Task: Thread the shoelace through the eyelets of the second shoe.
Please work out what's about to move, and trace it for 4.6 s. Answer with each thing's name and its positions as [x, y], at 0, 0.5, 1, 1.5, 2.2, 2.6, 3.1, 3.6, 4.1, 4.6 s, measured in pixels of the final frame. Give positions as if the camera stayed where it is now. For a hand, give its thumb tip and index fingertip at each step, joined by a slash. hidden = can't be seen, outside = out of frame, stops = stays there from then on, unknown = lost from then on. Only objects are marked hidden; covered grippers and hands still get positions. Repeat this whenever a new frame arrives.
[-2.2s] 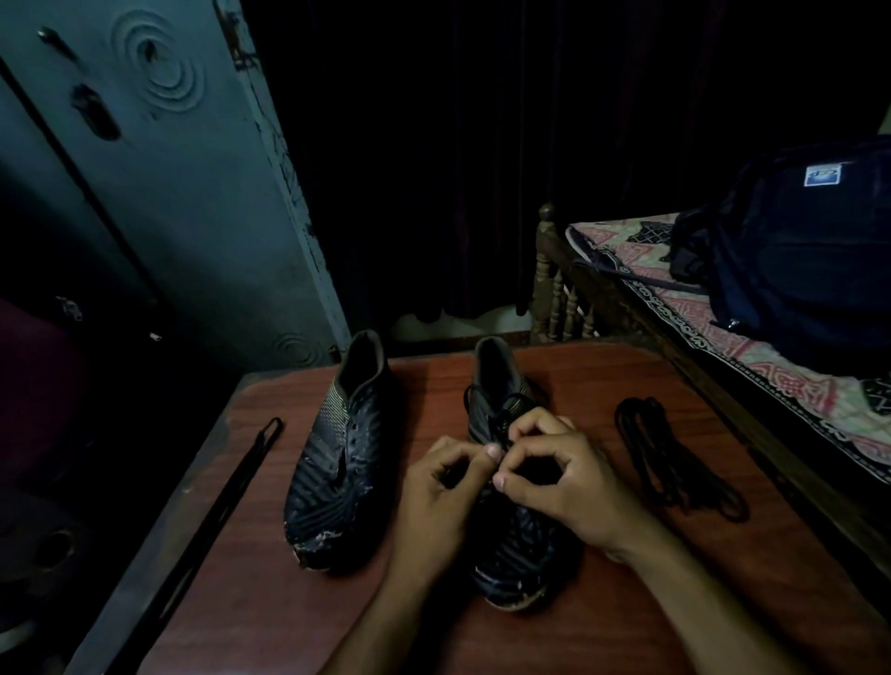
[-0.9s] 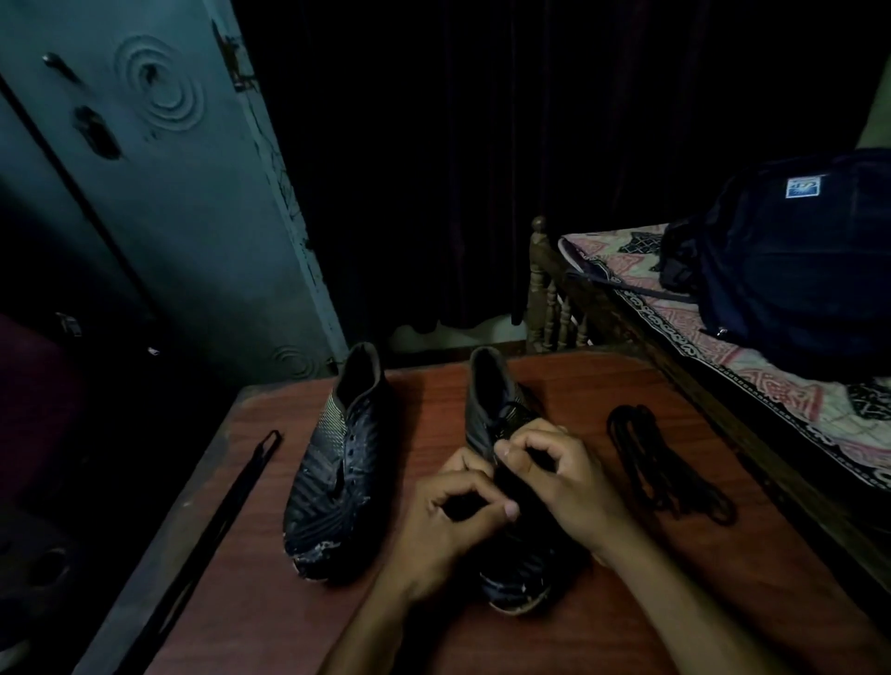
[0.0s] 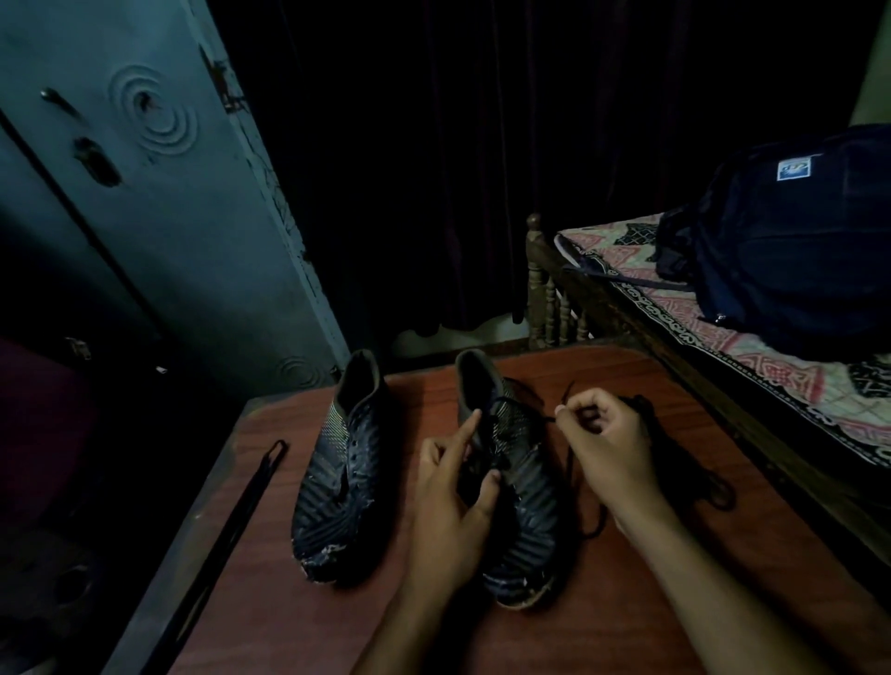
black patterned shoe: [512, 484] [514, 485] [511, 481] [500, 471] [505, 465] [506, 466] [503, 469] [497, 468] [509, 472] [513, 469]
black shoelace: [540, 418] [510, 421] [508, 434] [503, 435] [503, 434] [501, 433] [503, 438] [505, 446] [515, 451] [475, 433]
left hand: [498, 470]/[484, 410] [494, 436]/[493, 437] [503, 452]/[501, 439] [496, 435]/[498, 445] [498, 430]/[504, 458] [506, 438]/[508, 444] [509, 441]/[508, 471] [506, 443]/[511, 450] [524, 483]/[513, 487] [422, 416]/[418, 423]
right hand: [557, 406]/[563, 419] [525, 433]/[518, 415] [515, 438]/[519, 439] [501, 470]/[504, 472] [506, 436]/[509, 454] [503, 438]/[510, 462] [505, 445]/[512, 463] [493, 484]/[506, 496] [517, 439]/[522, 461] [511, 448]/[530, 449]

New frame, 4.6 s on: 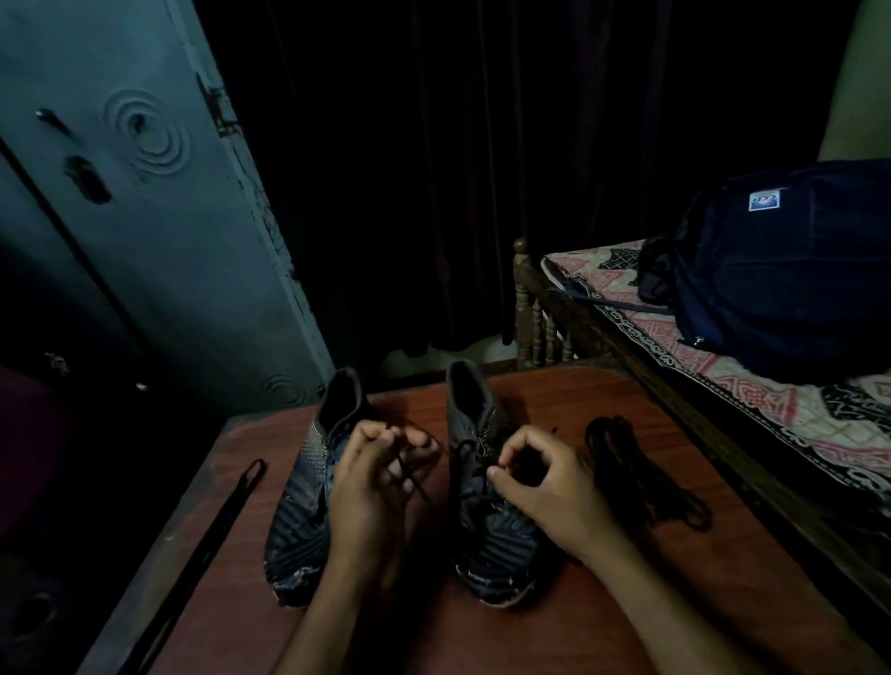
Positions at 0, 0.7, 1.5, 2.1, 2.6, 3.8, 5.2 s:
black patterned shoe: [490, 490] [489, 494] [489, 495] [484, 497] [486, 492] [492, 474] [477, 475]
black shoelace: [452, 454] [474, 471] [467, 463] [475, 470] [466, 471] [472, 461] [470, 479]
left hand: [399, 436]/[394, 442] [462, 493]/[471, 483] [474, 498]/[478, 467] [477, 494]/[473, 481] [456, 485]/[456, 477] [502, 529]/[487, 532] [464, 473]/[482, 486]
right hand: [489, 469]/[507, 470] [487, 472]/[487, 458] [487, 500]/[497, 494] [484, 493]/[486, 489] [471, 473]/[474, 479] [484, 474]/[487, 495] [472, 516]/[480, 525]

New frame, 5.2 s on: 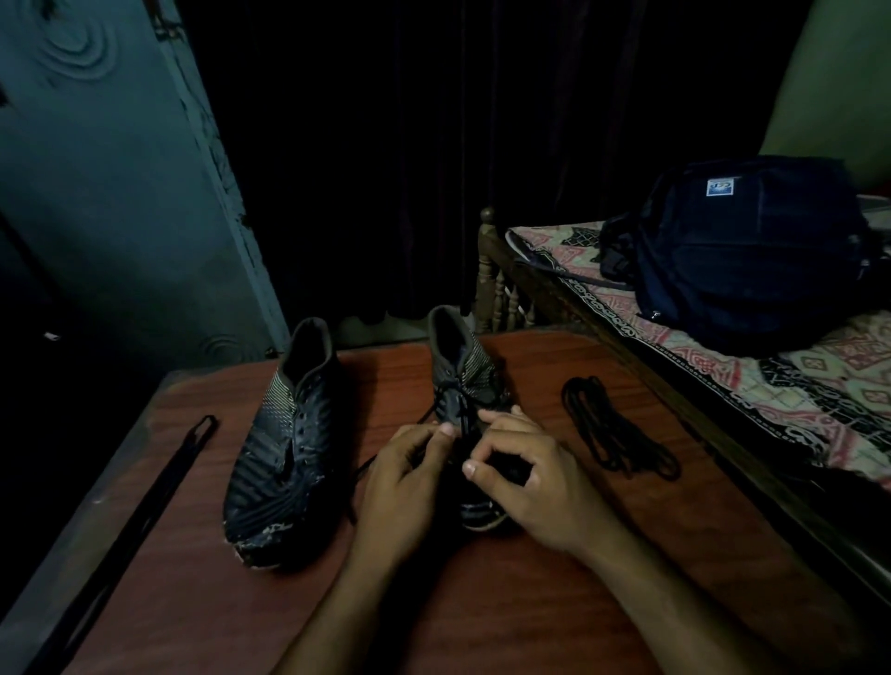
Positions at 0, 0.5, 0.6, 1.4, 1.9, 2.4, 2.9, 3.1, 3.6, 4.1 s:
black shoelace: [459, 429] [472, 441] [477, 441] [475, 454] [481, 454] [472, 458] [546, 446] [510, 422] [528, 417] [509, 421]
left hand: [452, 423]/[471, 436] [476, 459]/[476, 463] [489, 483]/[487, 485] [463, 448]/[468, 412] [490, 485]/[483, 486] [465, 468]/[462, 437] [456, 462]/[460, 416] [453, 467]/[482, 446] [461, 474]/[473, 414] [462, 419]/[461, 413]
right hand: [463, 464]/[470, 474] [478, 440]/[483, 469] [476, 430]/[476, 450] [480, 488]/[504, 502] [495, 417]/[472, 442] [464, 493]/[480, 495] [562, 379]/[560, 390] [511, 411]/[512, 417] [531, 406]/[535, 407] [517, 428]/[517, 434]

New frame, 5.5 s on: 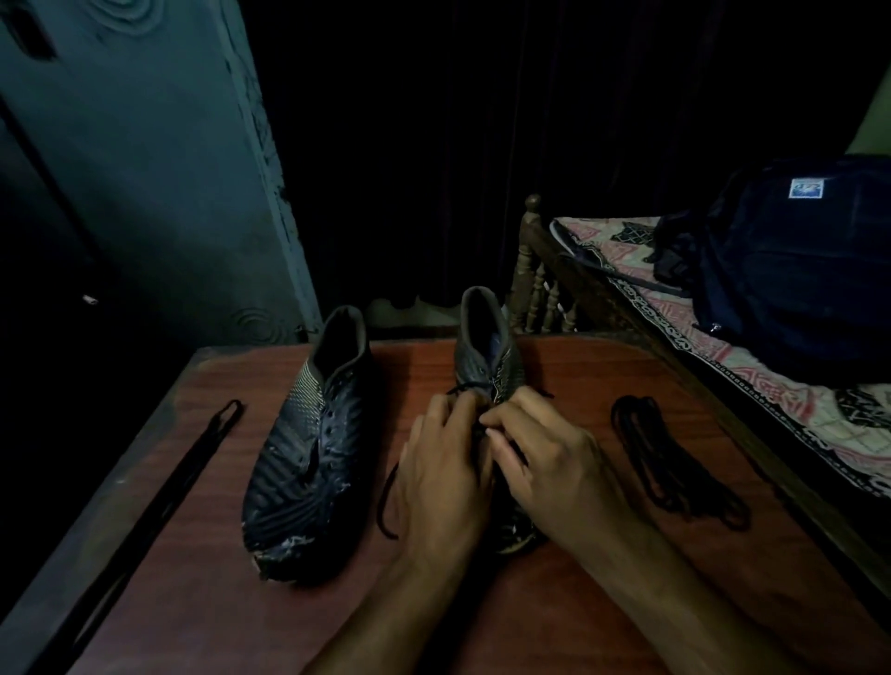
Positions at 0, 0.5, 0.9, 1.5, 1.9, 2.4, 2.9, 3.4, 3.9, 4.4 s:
black patterned shoe: [493, 420] [504, 420] [499, 423] [514, 408] [516, 412] [516, 409] [510, 418] [515, 420] [510, 445] [507, 446]
black shoelace: [480, 409] [496, 396] [497, 420] [511, 413] [507, 432] [528, 440] [509, 451] [532, 426] [537, 425] [534, 455]
left hand: [498, 429]/[492, 405] [514, 444]/[522, 423] [489, 428]/[506, 441] [547, 481]/[539, 492] [512, 425]/[519, 454] [542, 476]/[545, 479] [511, 433]/[511, 453] [508, 421]/[511, 444] [477, 408]/[487, 371] [492, 432]/[491, 358]
right hand: [489, 432]/[484, 418] [521, 407]/[512, 439] [500, 434]/[508, 453] [515, 405]/[508, 432] [486, 477]/[498, 505] [521, 413]/[518, 433] [496, 489]/[514, 503] [527, 422]/[519, 416] [544, 416]/[531, 404] [524, 427]/[544, 436]

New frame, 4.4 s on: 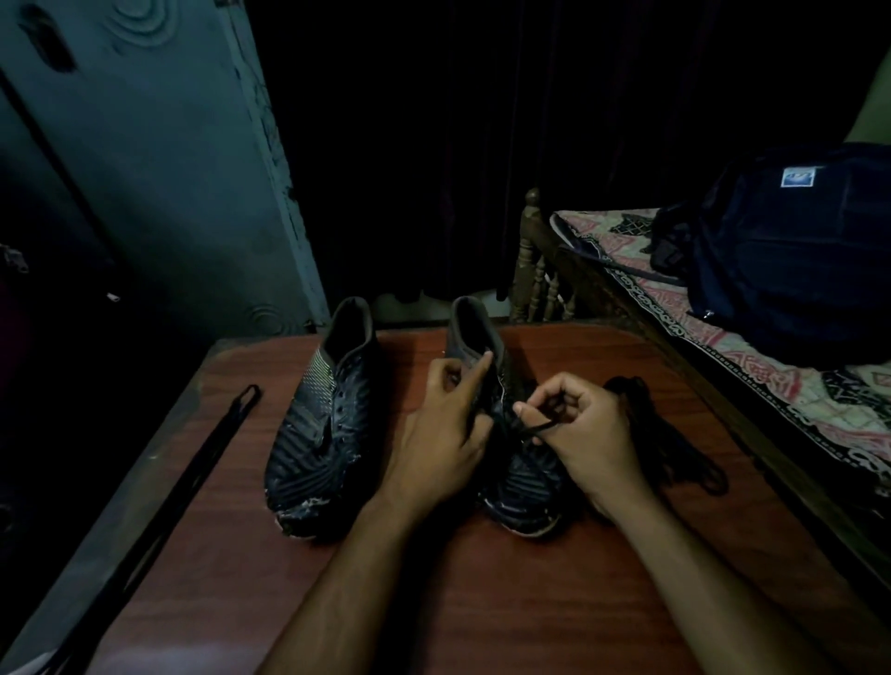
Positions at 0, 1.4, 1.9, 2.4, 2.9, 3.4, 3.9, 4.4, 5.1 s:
black patterned shoe: [503, 422] [510, 443] [510, 441] [519, 452] [526, 453] [521, 458] [520, 459] [521, 460] [516, 445]
black shoelace: [526, 429] [518, 434] [518, 433] [516, 445] [526, 445] [519, 451] [518, 452] [519, 450] [552, 418]
left hand: [488, 409]/[486, 343] [500, 410]/[475, 399] [489, 407]/[475, 394] [489, 417]/[478, 402] [493, 417]/[498, 409] [489, 418]/[494, 410] [494, 421]/[497, 409] [492, 426]/[496, 411] [486, 409]/[482, 391]
right hand: [518, 404]/[535, 411] [516, 413]/[522, 416] [518, 409]/[525, 411] [504, 415]/[497, 409] [511, 411]/[504, 411] [507, 405]/[505, 409] [511, 408]/[508, 410] [515, 406]/[517, 416] [601, 360]/[573, 357]

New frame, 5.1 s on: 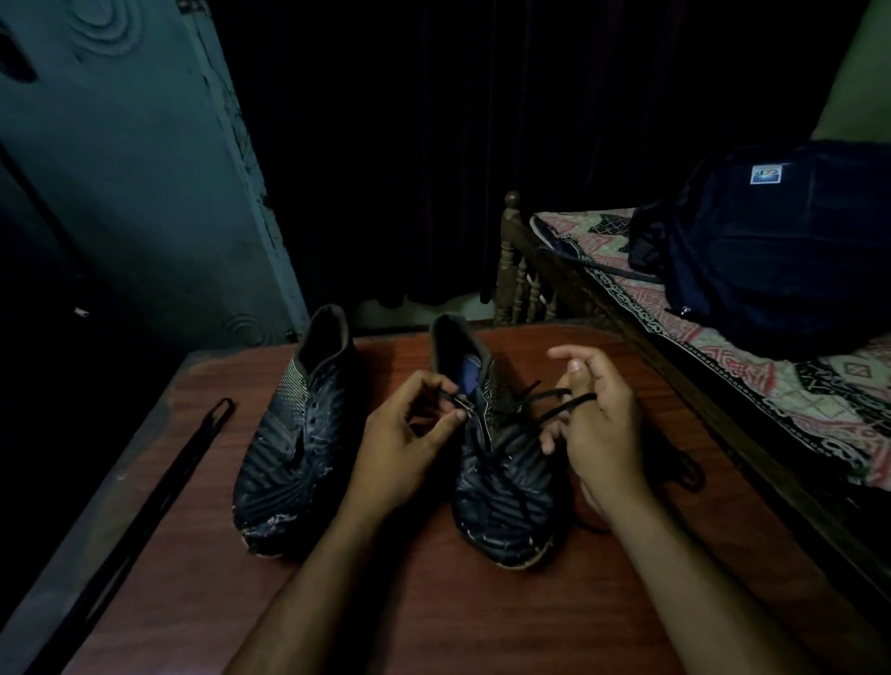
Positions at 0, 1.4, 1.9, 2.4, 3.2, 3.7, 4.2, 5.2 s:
black patterned shoe: [494, 448] [493, 445] [484, 426] [478, 404] [479, 406] [482, 407] [486, 405] [494, 405]
black shoelace: [529, 420] [414, 424] [476, 445] [474, 420] [473, 433] [469, 434] [486, 426] [480, 452]
left hand: [463, 413]/[459, 395] [363, 399]/[364, 376] [480, 460]/[478, 431] [467, 436]/[462, 403] [468, 428]/[466, 414] [468, 449]/[459, 427] [460, 437]/[454, 435] [475, 450]/[485, 461]
right hand: [576, 359]/[548, 358] [547, 460]/[527, 462] [482, 444]/[492, 438] [481, 416]/[482, 419] [469, 447]/[477, 436] [471, 431]/[478, 433] [485, 435]/[493, 452] [473, 489]/[477, 489]

